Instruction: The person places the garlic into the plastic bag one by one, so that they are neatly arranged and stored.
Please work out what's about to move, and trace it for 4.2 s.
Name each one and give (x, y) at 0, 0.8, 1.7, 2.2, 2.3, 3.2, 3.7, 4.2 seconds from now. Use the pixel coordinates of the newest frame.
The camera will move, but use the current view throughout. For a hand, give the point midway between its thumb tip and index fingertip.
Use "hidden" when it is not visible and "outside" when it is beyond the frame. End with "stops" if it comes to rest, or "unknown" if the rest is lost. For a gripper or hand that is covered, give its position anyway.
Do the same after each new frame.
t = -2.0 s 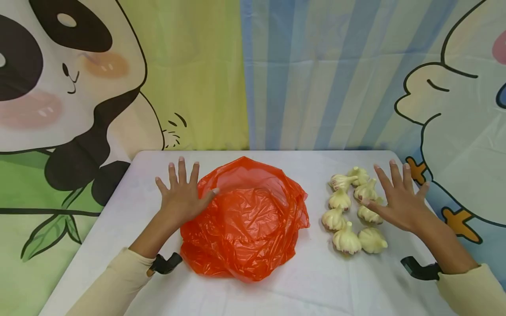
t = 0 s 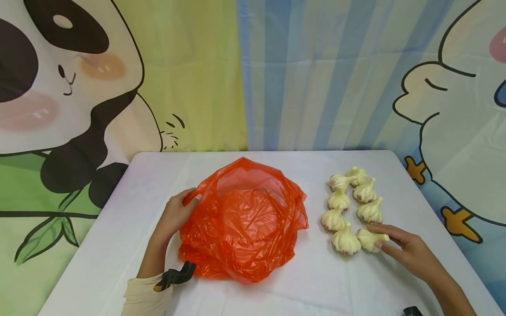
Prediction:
white garlic bulb: (371, 240) (370, 238) (374, 233) (367, 218) (364, 214) (317, 191) (286, 179) (260, 178)
right hand: (371, 238) (368, 236) (375, 231) (372, 216) (367, 212) (318, 186) (285, 174) (258, 172)

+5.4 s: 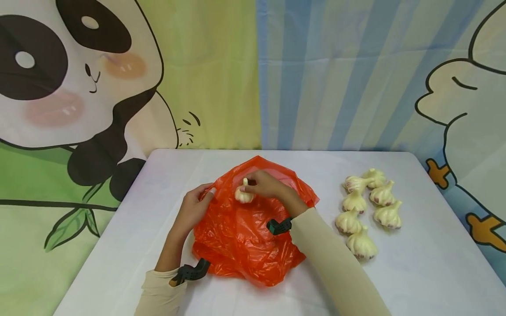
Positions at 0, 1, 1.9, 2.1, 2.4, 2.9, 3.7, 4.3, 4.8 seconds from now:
right hand: (242, 191) (236, 188) (245, 187) (247, 190) (254, 195) (289, 197) (349, 209) (369, 221) (362, 233)

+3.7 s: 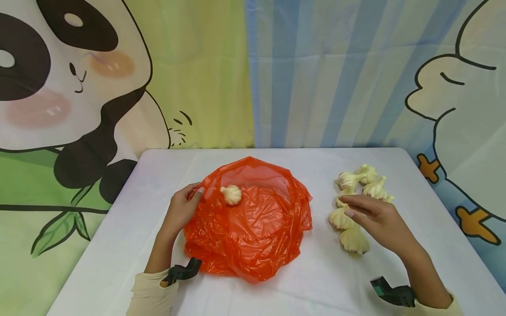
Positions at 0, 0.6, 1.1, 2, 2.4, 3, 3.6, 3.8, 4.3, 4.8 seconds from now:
white garlic bulb: (354, 241) (354, 241) (353, 237) (357, 236) (358, 222) (345, 213) (327, 201) (325, 196) (317, 190) (301, 183)
right hand: (342, 206) (361, 217) (355, 229) (355, 234) (358, 223) (345, 210) (327, 197) (324, 194) (316, 186) (300, 178)

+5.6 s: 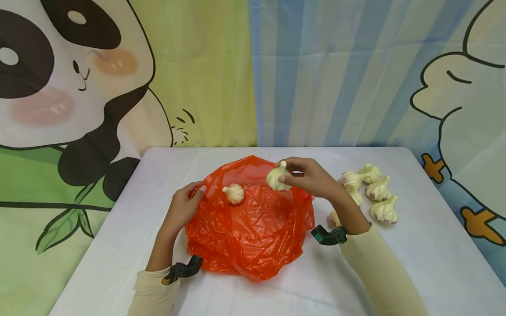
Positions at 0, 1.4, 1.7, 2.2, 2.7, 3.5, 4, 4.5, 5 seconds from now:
white garlic bulb: (279, 178) (253, 185) (253, 188) stops
right hand: (275, 174) (248, 181) (249, 185) (249, 189) (249, 186) (259, 168) (267, 175) (284, 185) (306, 193)

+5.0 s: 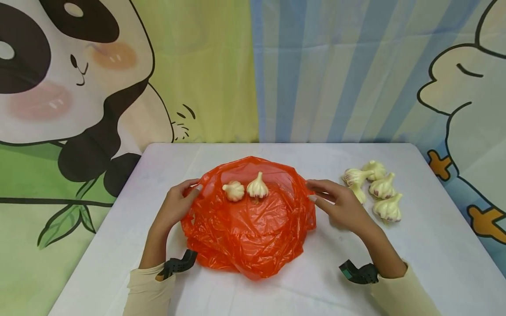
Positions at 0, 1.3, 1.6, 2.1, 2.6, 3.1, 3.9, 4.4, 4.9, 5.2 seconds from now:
white garlic bulb: (346, 216) (346, 216) (346, 216) (341, 217) (336, 221) (335, 217) (322, 197) (318, 189) (301, 181) (286, 176)
right hand: (308, 191) (366, 205) (360, 209) (345, 209) (337, 211) (337, 208) (326, 188) (324, 179) (305, 171) (289, 166)

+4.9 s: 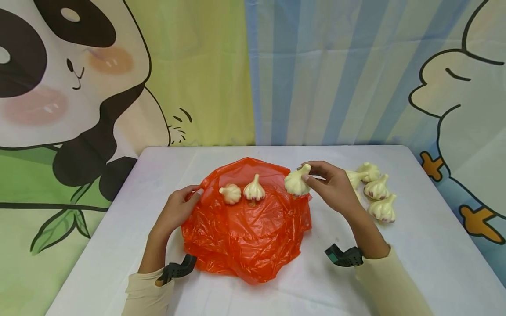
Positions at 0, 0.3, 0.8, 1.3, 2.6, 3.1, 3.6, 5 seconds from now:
white garlic bulb: (297, 183) (282, 178) (263, 177) (255, 184) (273, 192) stops
right hand: (301, 172) (285, 167) (263, 167) (254, 174) (270, 184) (270, 180) (271, 178) (329, 175)

